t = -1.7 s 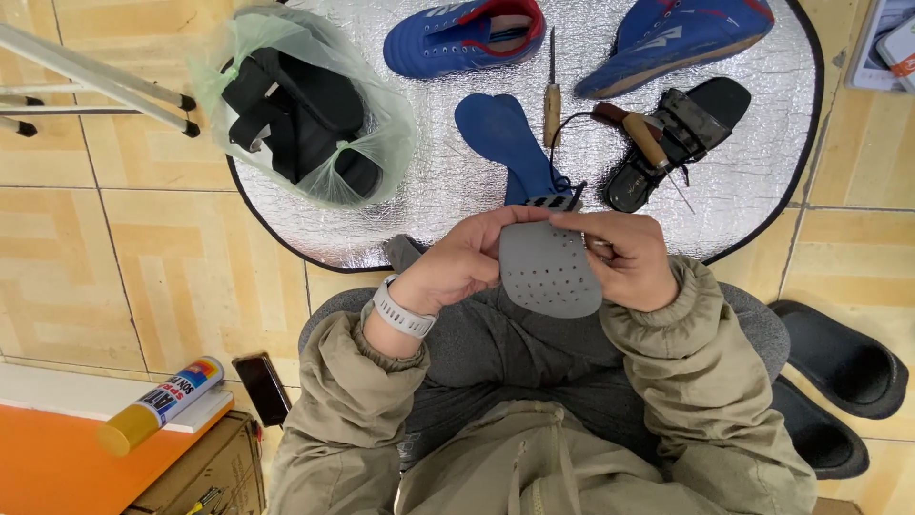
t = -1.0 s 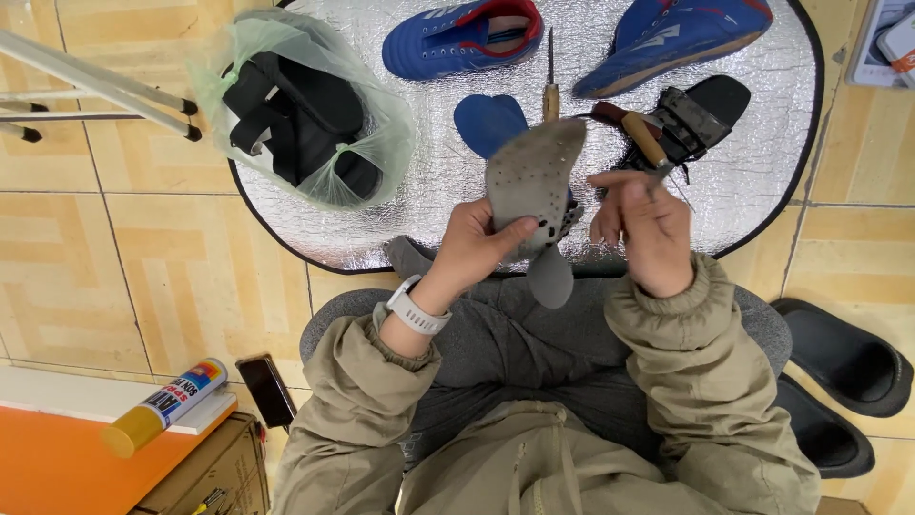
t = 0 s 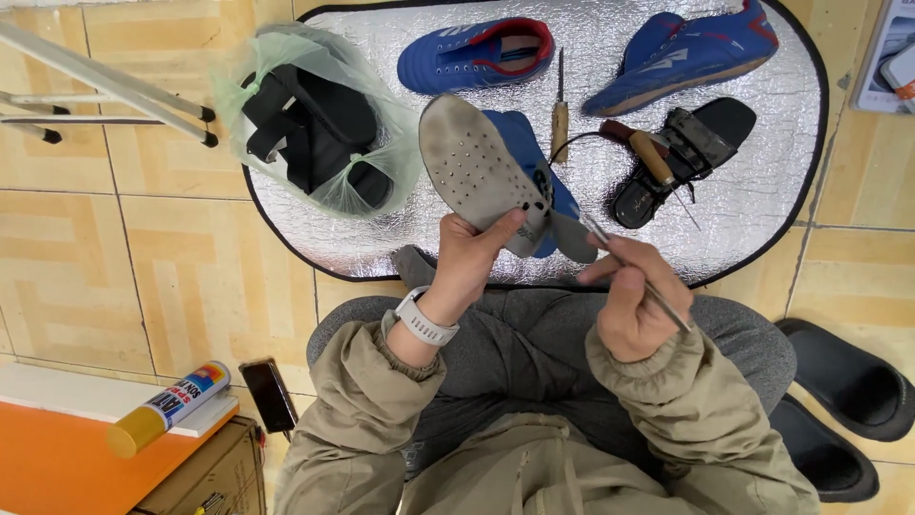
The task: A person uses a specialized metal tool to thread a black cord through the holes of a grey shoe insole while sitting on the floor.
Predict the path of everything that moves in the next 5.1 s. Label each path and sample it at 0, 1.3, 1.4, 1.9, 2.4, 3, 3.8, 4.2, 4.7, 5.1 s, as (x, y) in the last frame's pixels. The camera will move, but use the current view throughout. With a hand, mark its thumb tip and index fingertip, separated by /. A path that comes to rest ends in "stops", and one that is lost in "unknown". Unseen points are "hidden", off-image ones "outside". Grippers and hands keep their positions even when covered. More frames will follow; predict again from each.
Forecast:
grey perforated insole: (480, 175) (487, 182) (488, 185) (485, 187) (477, 195) (478, 196) (487, 186) (482, 192) stops
metal tweezers: (636, 275) (603, 236) (610, 230) (601, 252) (603, 223) (608, 218) (619, 218) (613, 224) (615, 220) (605, 235)
black cord: (548, 183) (551, 187) (548, 187) (548, 197) (547, 195) (540, 193) (540, 224) (534, 225) (533, 227) (528, 232)
left hand: (525, 200)/(519, 212) (522, 216)/(522, 204) (520, 218)/(521, 203) (519, 206)/(517, 204) (515, 216)/(513, 201) (510, 211)/(510, 193) (520, 217)/(541, 192) (521, 215)/(538, 188) (519, 215)/(535, 186) (515, 213)/(524, 181)
right hand: (627, 260)/(601, 239) (619, 236)/(587, 230) (618, 234)/(589, 230) (598, 258)/(576, 248) (621, 215)/(590, 214) (629, 213)/(597, 208) (645, 206)/(608, 209) (630, 222)/(600, 220) (641, 215)/(605, 213) (622, 231)/(591, 231)

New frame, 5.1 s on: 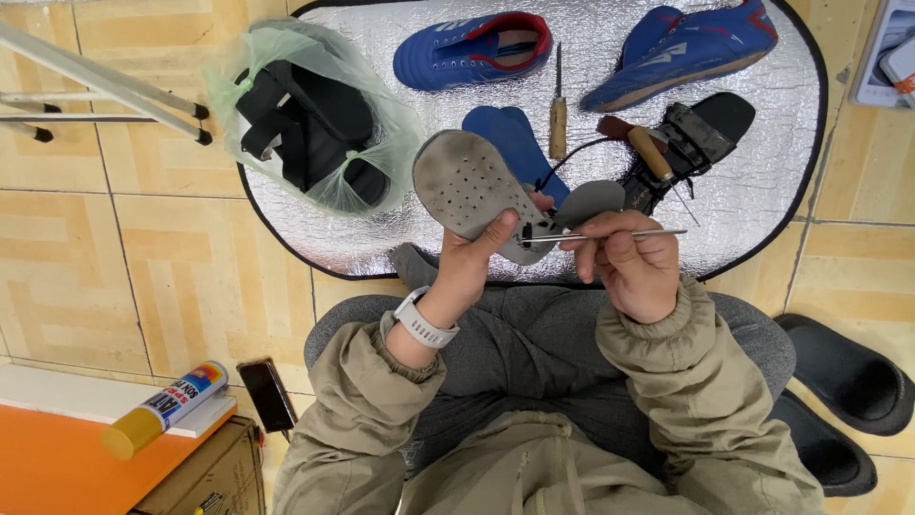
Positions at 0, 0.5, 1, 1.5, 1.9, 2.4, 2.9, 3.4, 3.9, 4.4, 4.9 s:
grey perforated insole: (476, 193) (472, 194) (487, 202) (486, 206) (498, 210) (482, 199) stops
metal tweezers: (605, 236) (612, 221) (612, 219) (617, 218) (609, 216) (602, 241) (608, 273) (602, 273) (588, 281) (611, 291) (585, 290)
black cord: (526, 233) (528, 232) (531, 236) (530, 231) (537, 234) (523, 240) (517, 241) (512, 236) (514, 250) stops
left hand: (513, 215)/(522, 182) (513, 216)/(525, 191) (518, 216)/(534, 187) (521, 222)/(530, 186) (526, 228)/(542, 201) (513, 214)/(527, 187) (506, 216)/(527, 200) (502, 210)/(522, 190) stops
right hand: (622, 232)/(590, 232) (641, 211)/(603, 215) (639, 208)/(603, 213) (648, 207)/(609, 211) (639, 206)/(602, 210) (620, 237)/(590, 241) (607, 296)/(582, 274) (598, 300)/(572, 270) (583, 308)/(557, 286) (599, 322)/(582, 294) (573, 315)/(556, 293)

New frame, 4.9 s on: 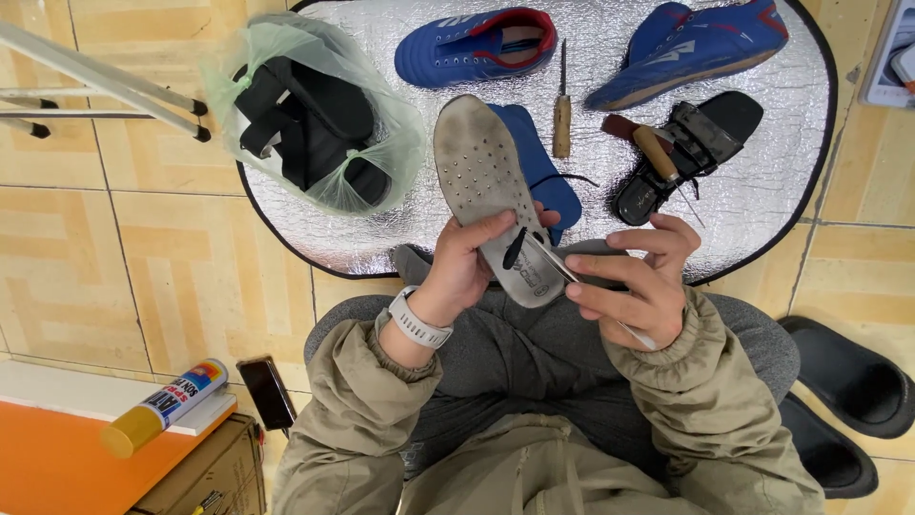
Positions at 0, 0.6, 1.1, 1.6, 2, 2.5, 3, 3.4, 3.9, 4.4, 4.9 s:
metal tweezers: (589, 290) (583, 325) (584, 286) (614, 297) (585, 291) (572, 308) (590, 293) (580, 291) (605, 290) (589, 293) (601, 301)
black cord: (515, 248) (514, 245) (518, 251) (514, 253) (513, 251) (505, 260) (508, 258) (511, 267) stops
right hand: (577, 316)/(560, 294) (583, 345)/(555, 327) (568, 309)/(552, 289) (604, 325)/(586, 303) (565, 314)/(553, 296) (567, 339)/(547, 317) (576, 323)/(561, 305) (562, 318)/(550, 303) (594, 323)/(578, 304) (571, 320)/(558, 303) (587, 334)/(573, 315)

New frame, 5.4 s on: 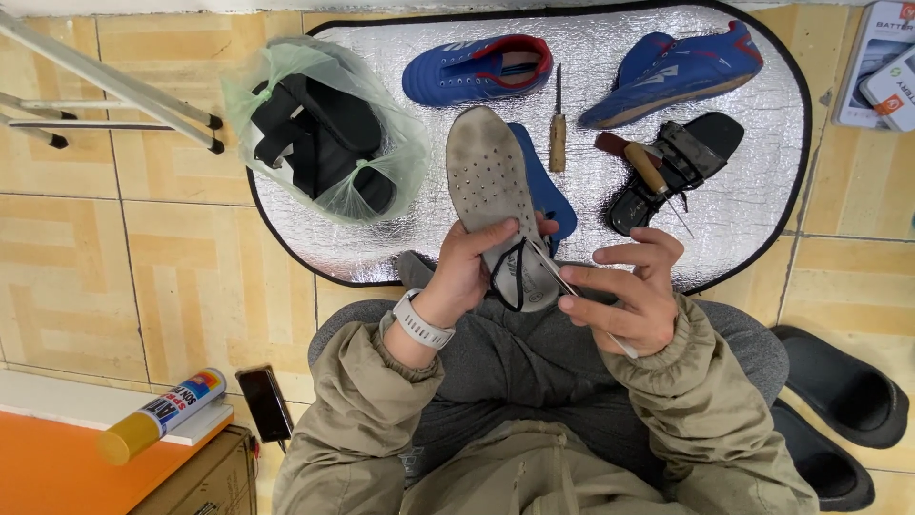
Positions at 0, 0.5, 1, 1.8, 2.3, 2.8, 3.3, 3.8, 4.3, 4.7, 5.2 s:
grey perforated insole: (495, 205) (491, 204) (493, 205) (500, 202) (565, 207) (538, 178) (551, 180) (520, 179) (531, 185) (539, 191) (526, 179)
metal tweezers: (583, 300) (593, 315) (580, 301) (648, 281) (694, 258) (655, 258) (743, 237) (661, 254) (664, 224) (658, 217) (680, 243)
black cord: (509, 272) (509, 269) (512, 273) (521, 270) (558, 285) (550, 256) (570, 256) (553, 252) (554, 246) (551, 243) (546, 256)
left hand: (511, 221)/(529, 204) (512, 219)/(529, 203) (509, 222)/(525, 204) (514, 224)/(530, 204) (567, 251)/(555, 240) (556, 229)/(548, 208) (565, 217)/(562, 198) (544, 208)/(542, 218) (553, 208)/(548, 220) (548, 216)/(547, 211) (547, 213)/(544, 203)
right hand: (564, 324)/(554, 311) (594, 332)/(574, 322) (565, 326)/(554, 312) (658, 284)/(652, 281) (682, 259)/(676, 256) (660, 280)/(639, 263) (752, 227)/(750, 238) (661, 254)/(642, 241) (661, 217)/(634, 219) (657, 206)/(630, 214) (670, 237)/(641, 238)

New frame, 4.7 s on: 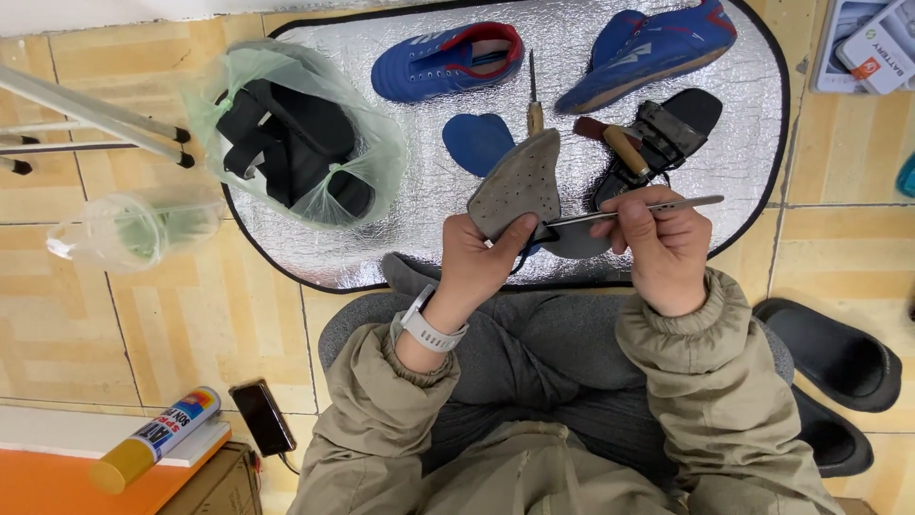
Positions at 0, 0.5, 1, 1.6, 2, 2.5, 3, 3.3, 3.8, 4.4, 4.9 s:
metal tweezers: (632, 212) (653, 237) (613, 290) (614, 279) (609, 317) (631, 292) (597, 294) (609, 291) (622, 299) (589, 297) (599, 307)
black cord: (532, 243) (527, 257) (515, 271) (514, 276) (508, 286) (520, 286) (517, 282) (515, 288) (511, 282) (517, 285) (517, 287)
right hand: (630, 201)/(606, 210) (643, 232)/(617, 234) (592, 300)/(576, 278) (607, 296)/(580, 276) (604, 335)/(572, 323) (613, 307)/(595, 279) (581, 303)/(559, 282) (601, 309)/(572, 290) (611, 320)/(583, 291) (567, 308)/(553, 285) (584, 326)/(561, 301)

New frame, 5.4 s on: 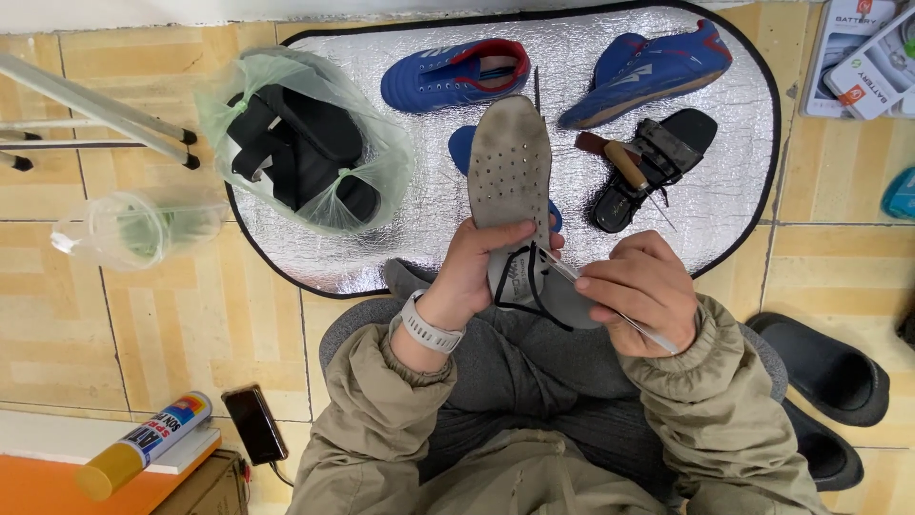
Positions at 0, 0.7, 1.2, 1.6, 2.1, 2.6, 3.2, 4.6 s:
metal tweezers: (605, 296) (634, 308) (593, 304) (621, 307) (603, 296) (627, 303) (607, 328) (596, 301)
right hand: (589, 316)/(573, 286) (626, 328)/(595, 297) (572, 316)/(561, 291) (603, 328)/(582, 293) (586, 314)/(565, 288) (614, 327)/(591, 290) (606, 346)/(573, 321) (574, 317)/(562, 292)

